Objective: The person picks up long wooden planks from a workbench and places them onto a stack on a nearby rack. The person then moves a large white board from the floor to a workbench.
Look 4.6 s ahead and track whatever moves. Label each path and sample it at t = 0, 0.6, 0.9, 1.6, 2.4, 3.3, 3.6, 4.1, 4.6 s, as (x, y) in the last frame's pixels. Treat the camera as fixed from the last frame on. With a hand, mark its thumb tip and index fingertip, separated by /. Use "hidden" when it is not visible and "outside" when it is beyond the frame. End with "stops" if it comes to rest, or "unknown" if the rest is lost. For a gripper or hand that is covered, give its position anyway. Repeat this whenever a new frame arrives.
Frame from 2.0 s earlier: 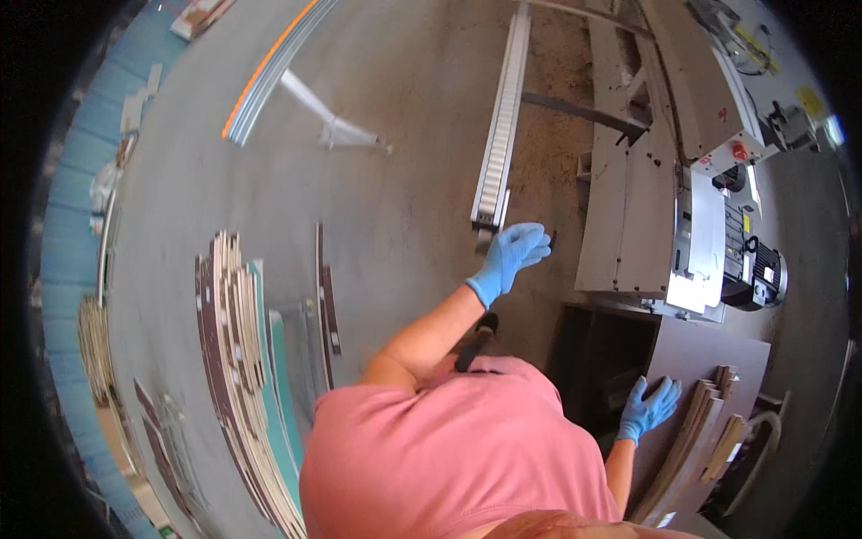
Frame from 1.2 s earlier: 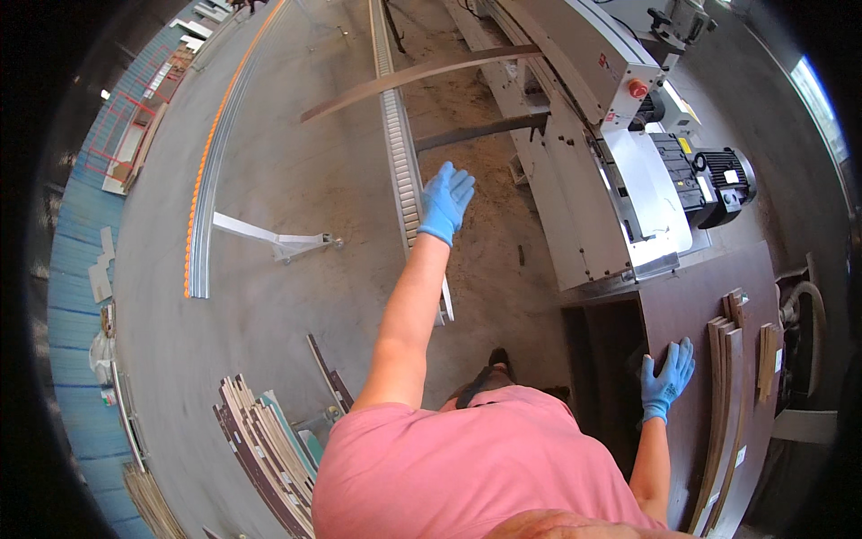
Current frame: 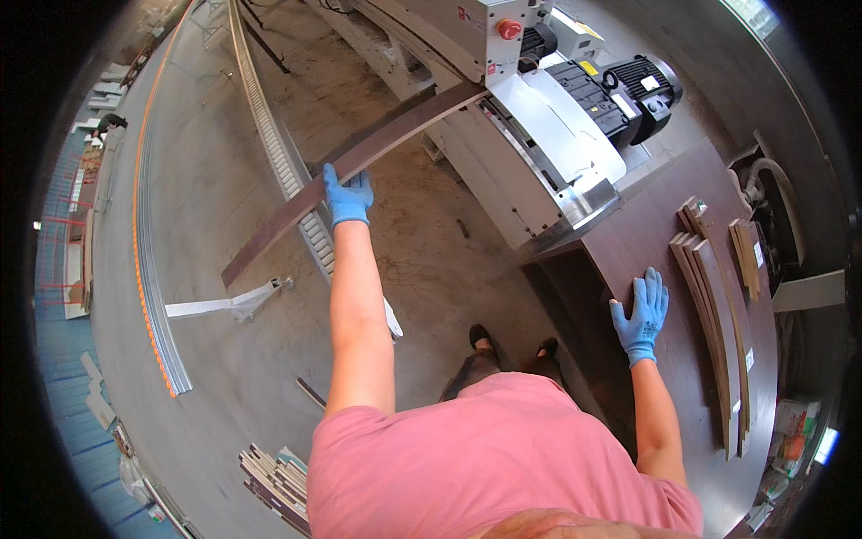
long brown plank: (343, 168) (457, 271) (623, 343) (760, 323) (738, 321) (739, 308) stops
short brown plank: hidden hidden hidden hidden (476, 70) (476, 70) (476, 70) (476, 70) (449, 143)
left hand: (325, 165)/(337, 162) (361, 266)/(374, 253) (466, 306)/(477, 277) (703, 350)/(701, 340) (682, 339)/(680, 330) (489, 250)/(499, 239) (412, 187)/(420, 186) (379, 137)/(386, 148) (375, 169)/(384, 165)
right hand: (618, 301)/(639, 280) (614, 309)/(644, 281) (617, 364)/(643, 330) (745, 361)/(764, 345) (744, 372)/(756, 352) (706, 343)/(727, 321) (694, 337)/(717, 317) (715, 325)/(720, 309) (706, 330)/(721, 311)

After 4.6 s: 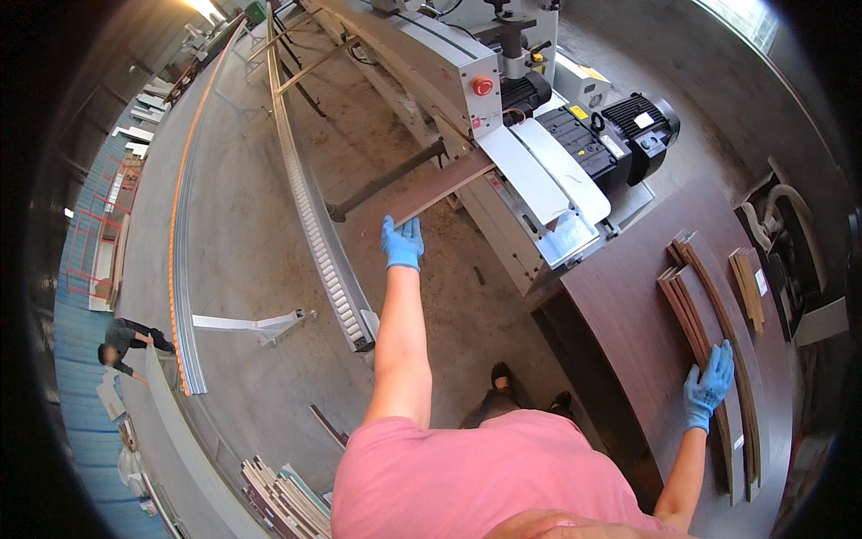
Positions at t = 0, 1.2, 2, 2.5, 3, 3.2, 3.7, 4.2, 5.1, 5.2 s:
short brown plank: (428, 193) (636, 344) (647, 345) (647, 345) (647, 345) (647, 345) (647, 345) (647, 345) hidden hidden
brown plank with drilled holes: (314, 65) (314, 65) (314, 65) (314, 65) (372, 165) (381, 173) (408, 224) (512, 325) (659, 370) (659, 370)
left hand: (385, 215)/(394, 212) (570, 328)/(571, 320) (398, 259)/(405, 254) (370, 192)/(379, 198) (358, 173)/(371, 180) (358, 179)/(374, 177) (375, 231)/(385, 228) (417, 306)/(421, 295) (611, 368)/(610, 363) (604, 369)/(604, 364)
right hand: (704, 367)/(718, 346) (647, 379)/(666, 357) (638, 354)/(657, 332) (640, 356)/(659, 336) (642, 357)/(660, 337) (642, 358)/(660, 337) (638, 355)/(657, 335) (608, 398)/(642, 358) (669, 410)/(687, 386) (669, 410)/(687, 387)

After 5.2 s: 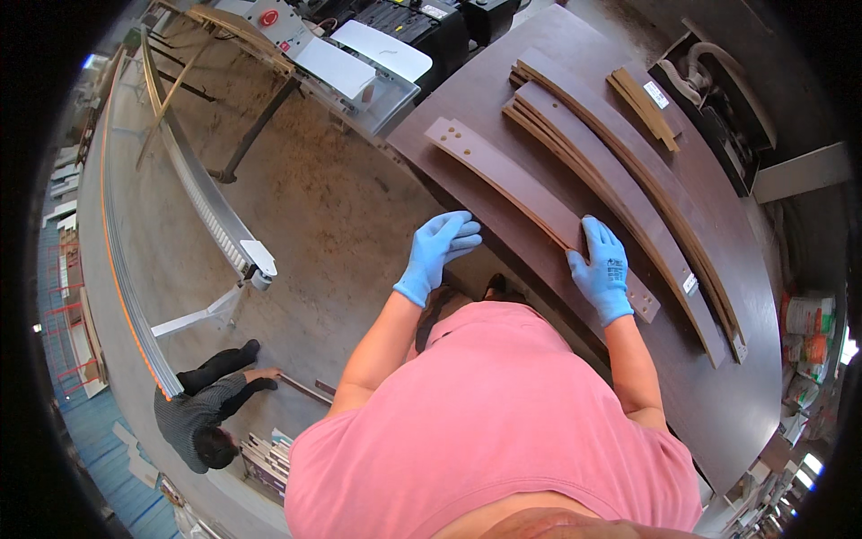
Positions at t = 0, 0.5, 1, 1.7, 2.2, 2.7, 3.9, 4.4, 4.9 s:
long brown plank: (170, 94) (170, 94) (170, 94) (170, 94) (170, 94) (200, 149) (620, 187) (675, 185) (658, 177)
left hand: (460, 216)/(468, 214) (421, 222)/(428, 220) (320, 194)/(333, 189) (239, 160)/(252, 157) (214, 154)/(229, 158) (219, 173)/(229, 167) (580, 161)/(600, 170) (601, 230)/(605, 225) (543, 231)/(548, 226)
right hand: (574, 253)/(586, 220) (578, 256)/(588, 219) (536, 223)/(551, 179) (551, 221)/(562, 180) (562, 217)/(572, 178) (560, 214)/(570, 175) (618, 220)/(657, 183) (697, 240)/(719, 229) (701, 245)/(718, 226)

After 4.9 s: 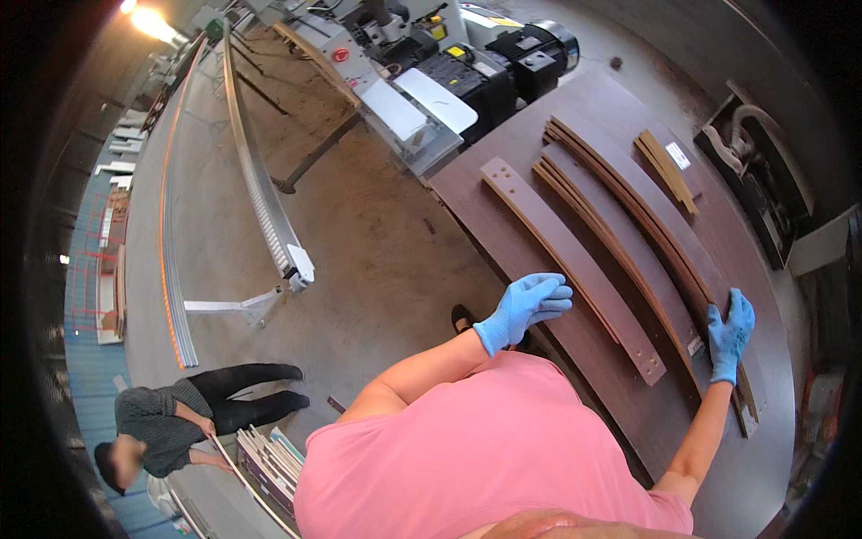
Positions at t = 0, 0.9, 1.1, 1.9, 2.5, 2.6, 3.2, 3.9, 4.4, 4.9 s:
brown plank with drilled holes: (579, 265) (579, 265) (579, 265) (579, 265) (579, 265) (579, 265) (579, 265) (579, 265) (582, 253) (607, 222)
small brown wooden piece with holes: hidden hidden hidden (344, 100) (368, 120) (370, 126) (468, 183) (667, 145) (667, 160) (667, 160)
left hand: (554, 280)/(562, 278) (352, 181)/(364, 176) (323, 151)/(330, 151) (329, 99)/(335, 107) (354, 121)/(361, 121) (355, 124)/(361, 125) (431, 177)/(438, 177) (514, 267)/(518, 257) (481, 308)/(483, 295) (431, 364)/(431, 354)
right hand: (716, 310)/(735, 289) (550, 262)/(558, 228) (529, 233)/(541, 200) (536, 236)/(550, 204) (539, 231)/(548, 200) (537, 230)/(546, 198) (505, 219)/(515, 168) (667, 165)/(683, 147) (580, 279)/(591, 235) (606, 251)/(617, 214)

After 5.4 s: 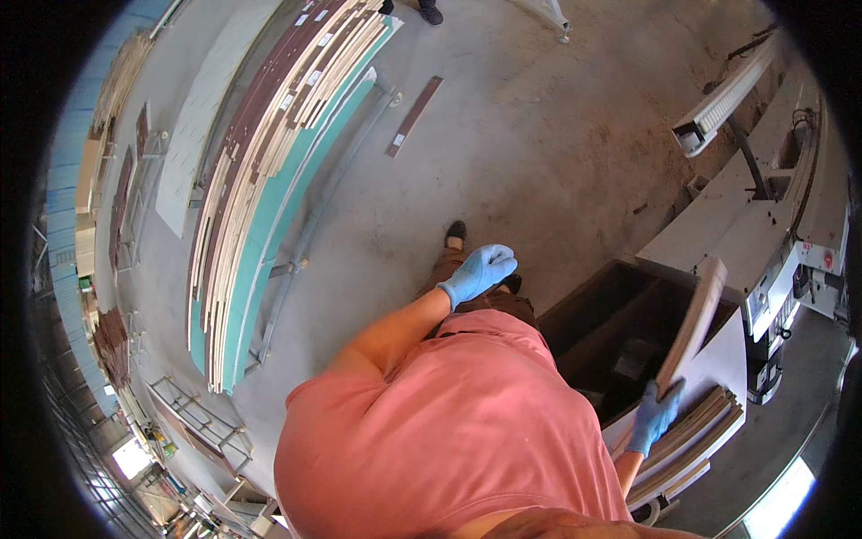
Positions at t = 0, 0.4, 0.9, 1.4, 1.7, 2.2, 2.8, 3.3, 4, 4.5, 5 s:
brown plank with drilled holes: (673, 364) (537, 217) (473, 186) (474, 172) (472, 154) (393, 96) (290, 215) (286, 202) stops
short brown plank with white label: (414, 116) (414, 116) (414, 116) (420, 112) (421, 111) (393, 115) hidden hidden hidden hidden hidden
left hand: (511, 263)/(505, 264) (411, 189)/(404, 181) (394, 149)/(385, 141) (415, 139)/(404, 127) (421, 133)/(413, 127) (411, 152)/(411, 138) (288, 229)/(296, 228) (277, 228)/(284, 224) (283, 227)/(288, 222) (293, 233)/(305, 239) (506, 271)/(512, 271)
right hand: (654, 382)/(683, 376) (529, 255)/(557, 225) (459, 197)/(484, 179) (457, 183)/(483, 170) (457, 167)/(479, 154) (389, 124)/(405, 99) (298, 214)/(285, 209) (288, 197)/(276, 203) (293, 194)/(285, 190) (436, 272)/(454, 258) (592, 484)/(606, 500)

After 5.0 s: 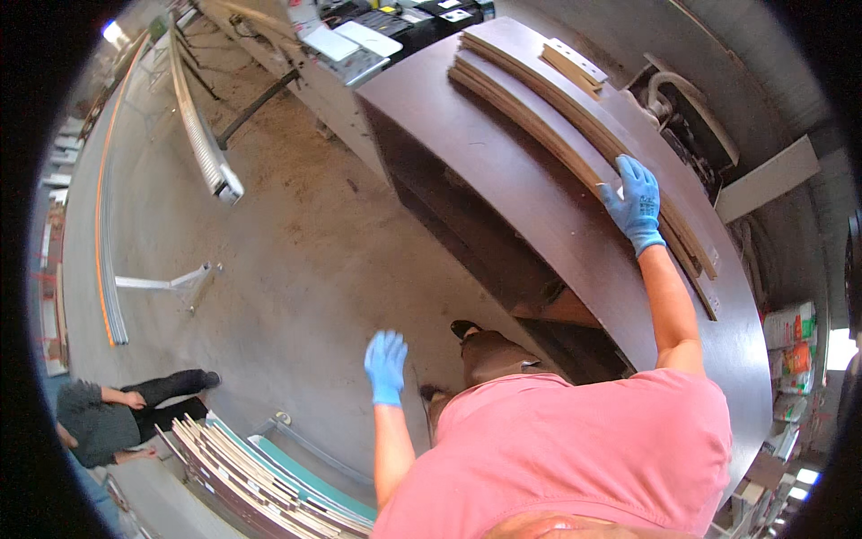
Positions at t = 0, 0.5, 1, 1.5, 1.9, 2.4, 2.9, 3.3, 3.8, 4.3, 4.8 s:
bundle of brown planks with label: (572, 146) (554, 141) (537, 144) (506, 231) (466, 229) (292, 459) (433, 535) outside outside outside outside
left hand: (376, 344)/(383, 334) (536, 174)/(538, 177) (558, 163)/(550, 170) (546, 241)/(516, 245) (520, 263)/(494, 258) (324, 508)/(291, 495) outside outside outside outside outside
right hand: (598, 187)/(615, 159) (612, 223)/(630, 189) (610, 226)/(619, 208) (590, 320)/(597, 298) (576, 333)/(579, 303) (388, 468)/(341, 438) outside outside outside outside outside

